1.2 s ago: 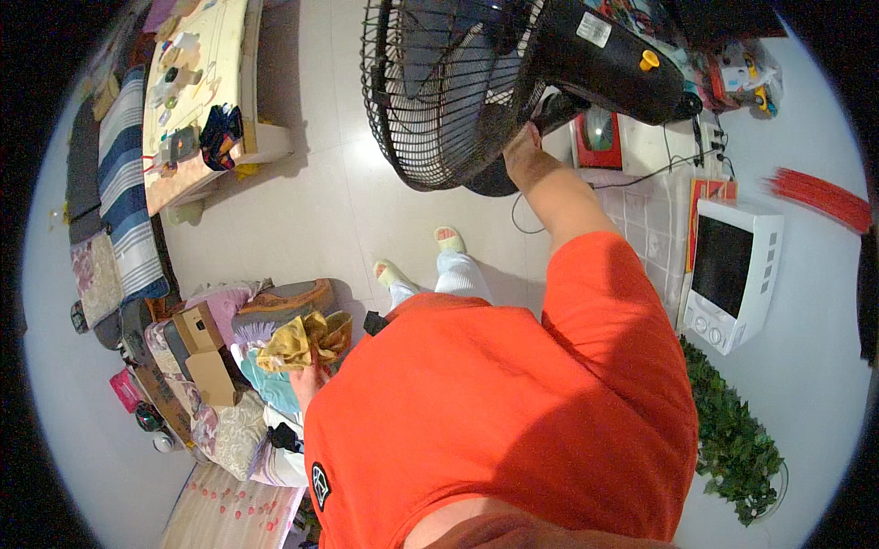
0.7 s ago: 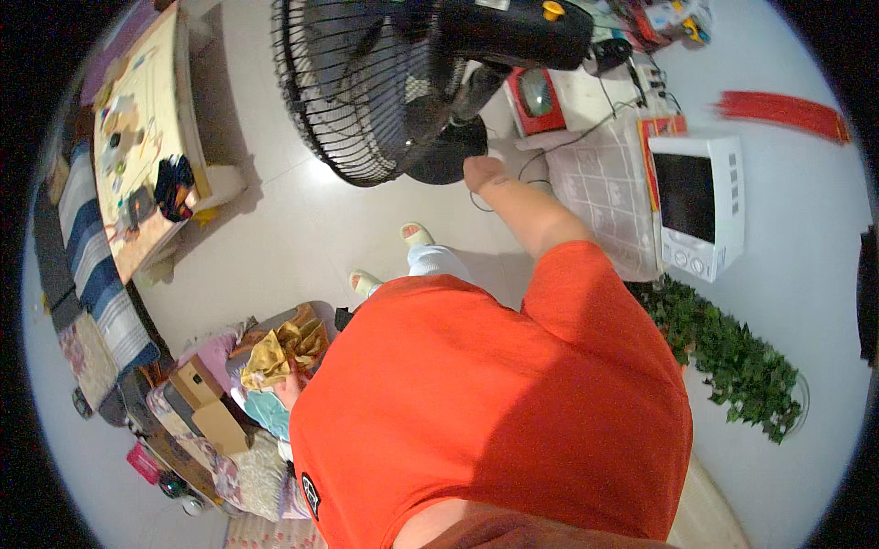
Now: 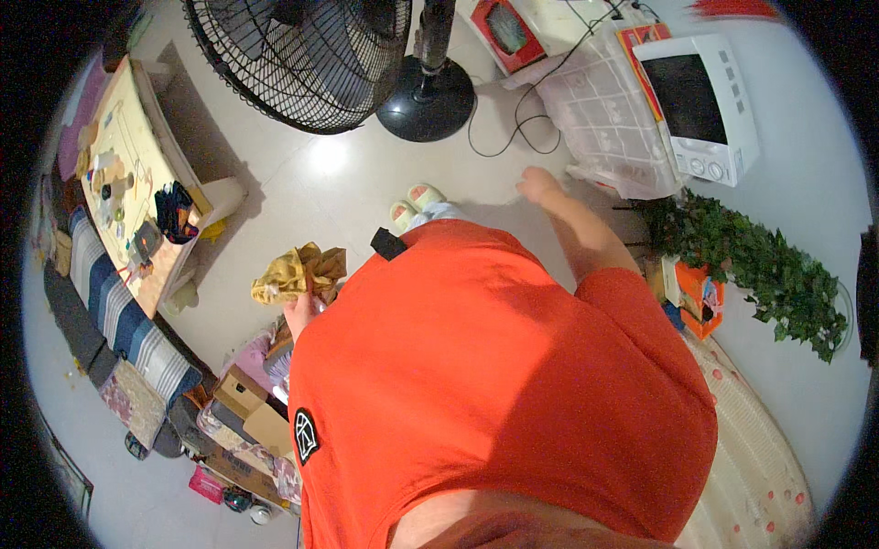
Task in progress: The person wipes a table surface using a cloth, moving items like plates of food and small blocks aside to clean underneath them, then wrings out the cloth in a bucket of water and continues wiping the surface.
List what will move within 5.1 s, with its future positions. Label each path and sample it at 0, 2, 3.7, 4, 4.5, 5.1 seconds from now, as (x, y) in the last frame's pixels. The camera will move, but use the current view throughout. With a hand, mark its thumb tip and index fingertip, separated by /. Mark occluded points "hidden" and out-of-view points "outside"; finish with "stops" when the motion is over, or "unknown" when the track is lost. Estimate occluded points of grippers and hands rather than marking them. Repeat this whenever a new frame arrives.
yellow cloth: (298, 276) (389, 230) (279, 408) (228, 407) (174, 407) (136, 410)
left hand: (303, 281)/(308, 289) (374, 224)/(369, 221) (282, 405)/(282, 400) (228, 402)/(227, 398) (176, 405)/(175, 400) (138, 411)/(137, 406)
right hand: (520, 188)/(526, 183) (643, 3)/(643, 6) (243, 233)/(245, 227) (203, 281)/(206, 275) (155, 347)/(158, 343) (137, 412)/(139, 408)

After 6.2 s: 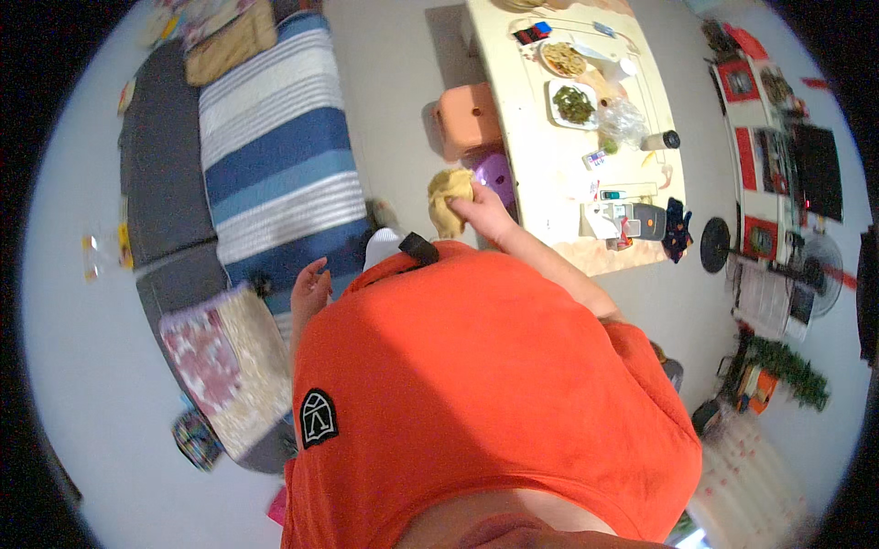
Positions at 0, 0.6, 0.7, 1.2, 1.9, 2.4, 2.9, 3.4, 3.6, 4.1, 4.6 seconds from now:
yellow cloth: (449, 199) (457, 115) (456, 100) (480, 54) (504, 83) (530, 254) (589, 353) (647, 348) (669, 339) (723, 301) (746, 281)
small white tissue scrap: hidden (326, 71) (340, 59) (430, 23) hidden hidden hidden hidden hidden hidden hidden
left hand: (326, 272)/(325, 261) (350, 56)/(363, 50) (368, 45)/(382, 41) (439, 36)/(454, 37) (505, 87)/(500, 89) (535, 261)/(528, 258) (583, 358)/(579, 355) (644, 355)/(642, 352) (665, 346)/(661, 344) (721, 308)/(718, 306) (746, 286)/(742, 288)
right hand: (452, 201)/(449, 193) (455, 118)/(463, 114) (455, 103)/(465, 99) (471, 63)/(482, 52) (454, 174)/(474, 178) (427, 379)/(438, 379) (491, 440)/(496, 436) (587, 440)/(588, 434) (640, 429)/(640, 422) (741, 374)/(740, 367) (797, 337)/(796, 334)

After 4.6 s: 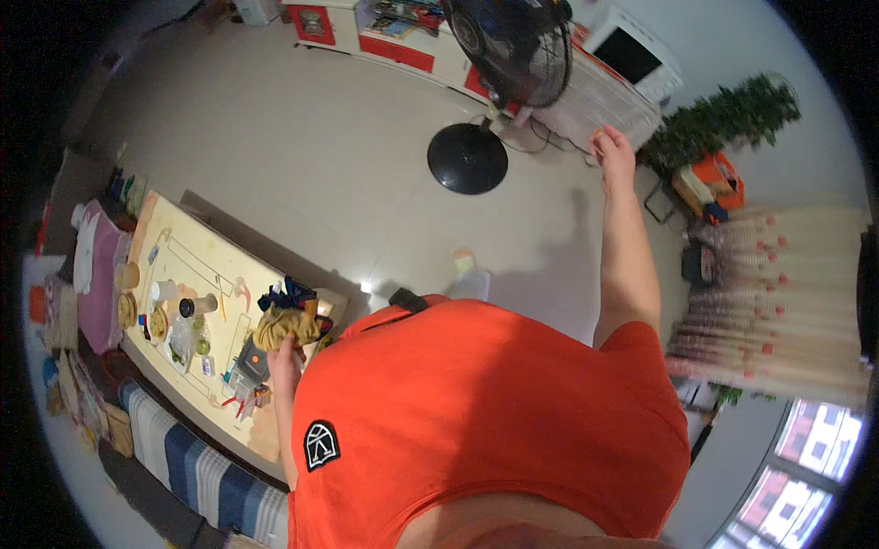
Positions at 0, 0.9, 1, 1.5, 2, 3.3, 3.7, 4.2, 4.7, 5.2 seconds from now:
black pedestal fan: (497, 82) (502, 58) (506, 60) (491, 57) (458, 53) (376, 124) stops
yellow cloth: (286, 328) (379, 304) (382, 299) (381, 304) (377, 299) (340, 505) (293, 530) (263, 548) (221, 544) (164, 488)
small white tissue scrap: hidden hidden hidden hidden hidden (369, 506) (316, 531) (270, 548) outside hidden
left hand: (292, 334)/(296, 340) (389, 308)/(389, 314) (392, 306)/(391, 311) (391, 311)/(393, 316) (390, 304)/(392, 311) (344, 501)/(345, 499) (302, 531)/(296, 526) outside/(263, 544) (224, 547)/(224, 543) (166, 493)/(166, 487)
right hand: (599, 131)/(601, 126) (556, 64)/(550, 67) (561, 67)/(555, 69) (578, 85)/(572, 88) (495, 60)/(492, 63) (376, 319)/(369, 307) (279, 499)/(276, 490) outside/(267, 545) (226, 529)/(226, 519) (198, 482)/(200, 476)

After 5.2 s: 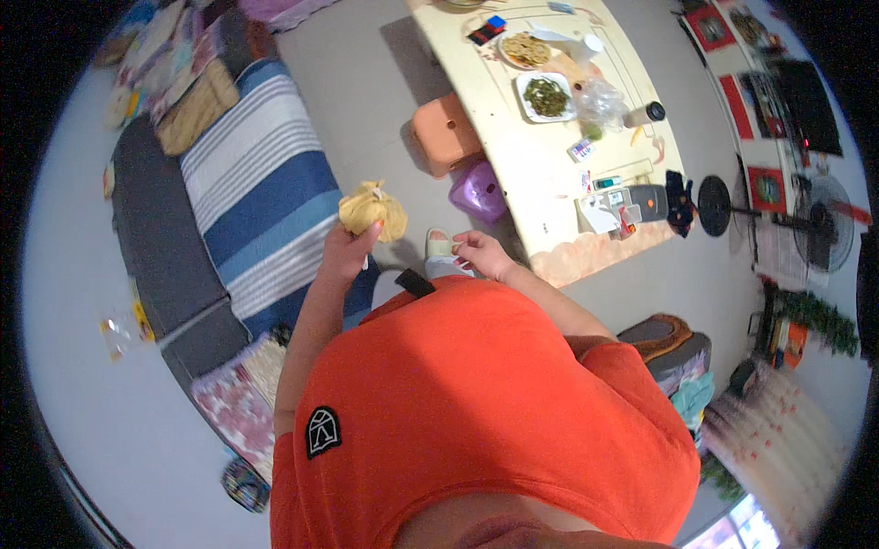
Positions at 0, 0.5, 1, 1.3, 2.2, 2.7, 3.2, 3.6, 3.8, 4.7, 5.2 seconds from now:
yellow cloth: (372, 213) (459, 79) (482, 88) (478, 102) (469, 93) (468, 92) (466, 95) (480, 94) (492, 95) (510, 93) (501, 94)
purple plastic stool: (479, 191) (479, 191) (479, 191) hidden hidden (397, 158) (383, 151) hidden hidden hidden hidden
left hand: (379, 225)/(378, 214) (451, 87)/(451, 82) (470, 82)/(471, 77) (468, 90)/(473, 84) (466, 90)/(473, 82) (465, 94)/(472, 83) (464, 90)/(470, 82) (474, 87)/(481, 80) (486, 84)/(490, 78) (499, 84)/(505, 78) (492, 86)/(497, 80)
right hand: (457, 250)/(454, 243) (476, 238)/(480, 240) (382, 237)/(381, 242) (420, 175)/(416, 179) (483, 195)/(481, 192) (414, 159)/(420, 161) (416, 141)/(423, 144) (423, 130)/(426, 130) (424, 131)/(429, 132) (506, 136)/(518, 141) (568, 120)/(571, 121)

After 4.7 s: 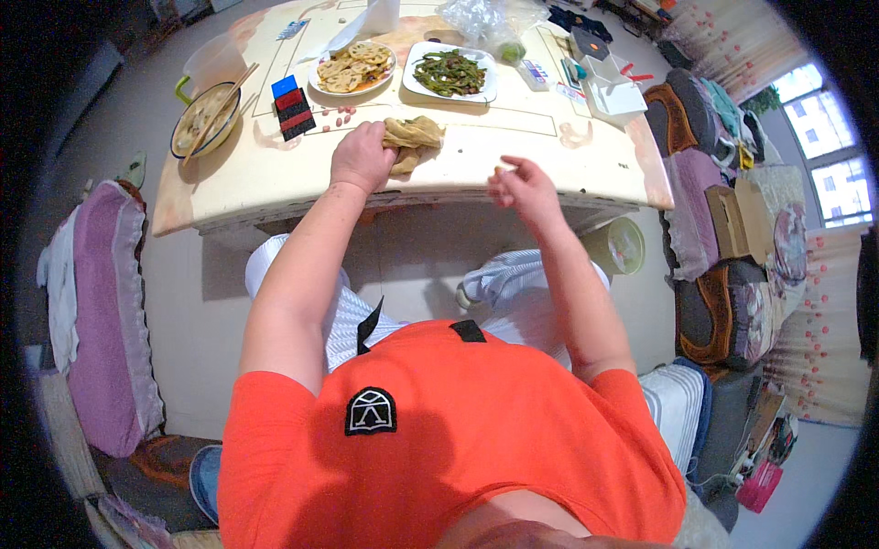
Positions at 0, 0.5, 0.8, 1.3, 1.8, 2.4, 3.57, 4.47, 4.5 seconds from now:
yellow cloth: (412, 137) (415, 149) (418, 149) (416, 146) (413, 148) (418, 150) (420, 155) (397, 122) (396, 120)
square plate of green peppers: (450, 73) (436, 64) (420, 41) (389, 25) (372, 20) stops
round plate of lotus root slices: (353, 67) (353, 67) (353, 67) (353, 67) (325, 64) (291, 58) stops
clear bag with green fruit: (483, 25) (483, 25) (483, 25) (483, 25) (483, 25) (485, 26) (528, 42) (580, 64) (580, 64)
left hand: (387, 147)/(380, 135) (391, 158)/(384, 144) (392, 160)/(389, 146) (394, 160)/(388, 144) (394, 160)/(388, 144) (393, 166)/(390, 146) (390, 164)/(387, 148) (385, 130)/(378, 113) (383, 128)/(376, 110)
right hand: (497, 169)/(500, 160) (474, 86)/(471, 85) (457, 60)/(452, 63) (414, 42)/(410, 49) (364, 66)/(358, 72) (409, 27)/(422, 27) (504, 62)/(523, 42) (459, 111)/(464, 89) (458, 116)/(462, 94)

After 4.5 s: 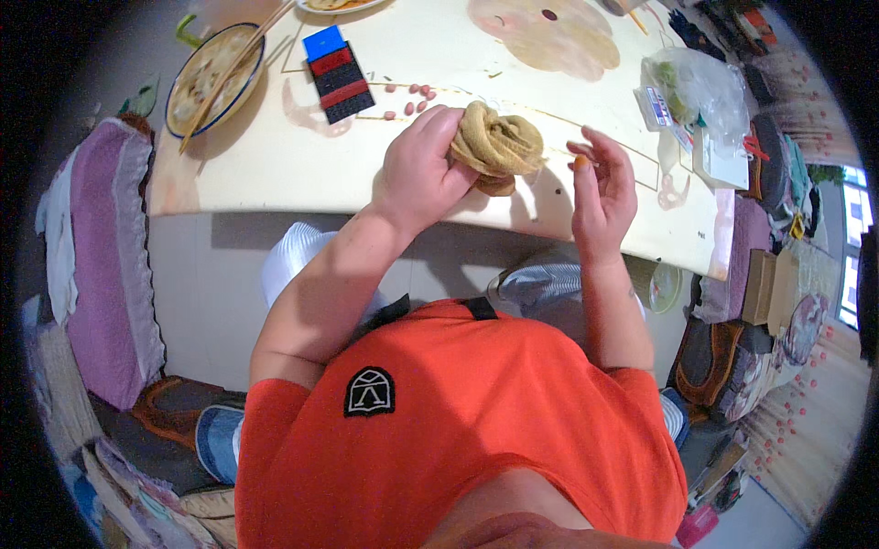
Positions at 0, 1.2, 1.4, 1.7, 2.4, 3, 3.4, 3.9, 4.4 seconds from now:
yellow cloth: (497, 141) (578, 129) (600, 174) (600, 174) (600, 174) (600, 174) (600, 174) (600, 174) hidden
green plastic waste bin: (662, 287) (662, 287) (662, 287) (662, 287) (650, 281) (684, 339) (726, 353) (462, 324) (487, 339)
clear bin liner with red print: hidden hidden hidden hidden (653, 282) (701, 346) (771, 373) (463, 306) (445, 262)
small white tissue scrap: hidden (390, 135) (364, 159) (336, 238) (368, 270) (403, 280) (431, 287) (412, 280) (398, 274)
left hand: (479, 152)/(474, 121) (384, 114)/(394, 81) (359, 130)/(374, 106) (360, 220)/(374, 198) (397, 249)/(399, 237) (448, 264)/(449, 255) (470, 268)/(478, 254) (407, 280)/(408, 251) (424, 243)/(415, 252)
right hand: (578, 162)/(592, 133) (573, 131)/(597, 104) (617, 189)/(631, 172) (586, 251)/(588, 240) (633, 291)/(646, 287) (679, 362)/(682, 366) (714, 437)/(724, 428) (534, 325)/(523, 321) (500, 285)/(490, 277)

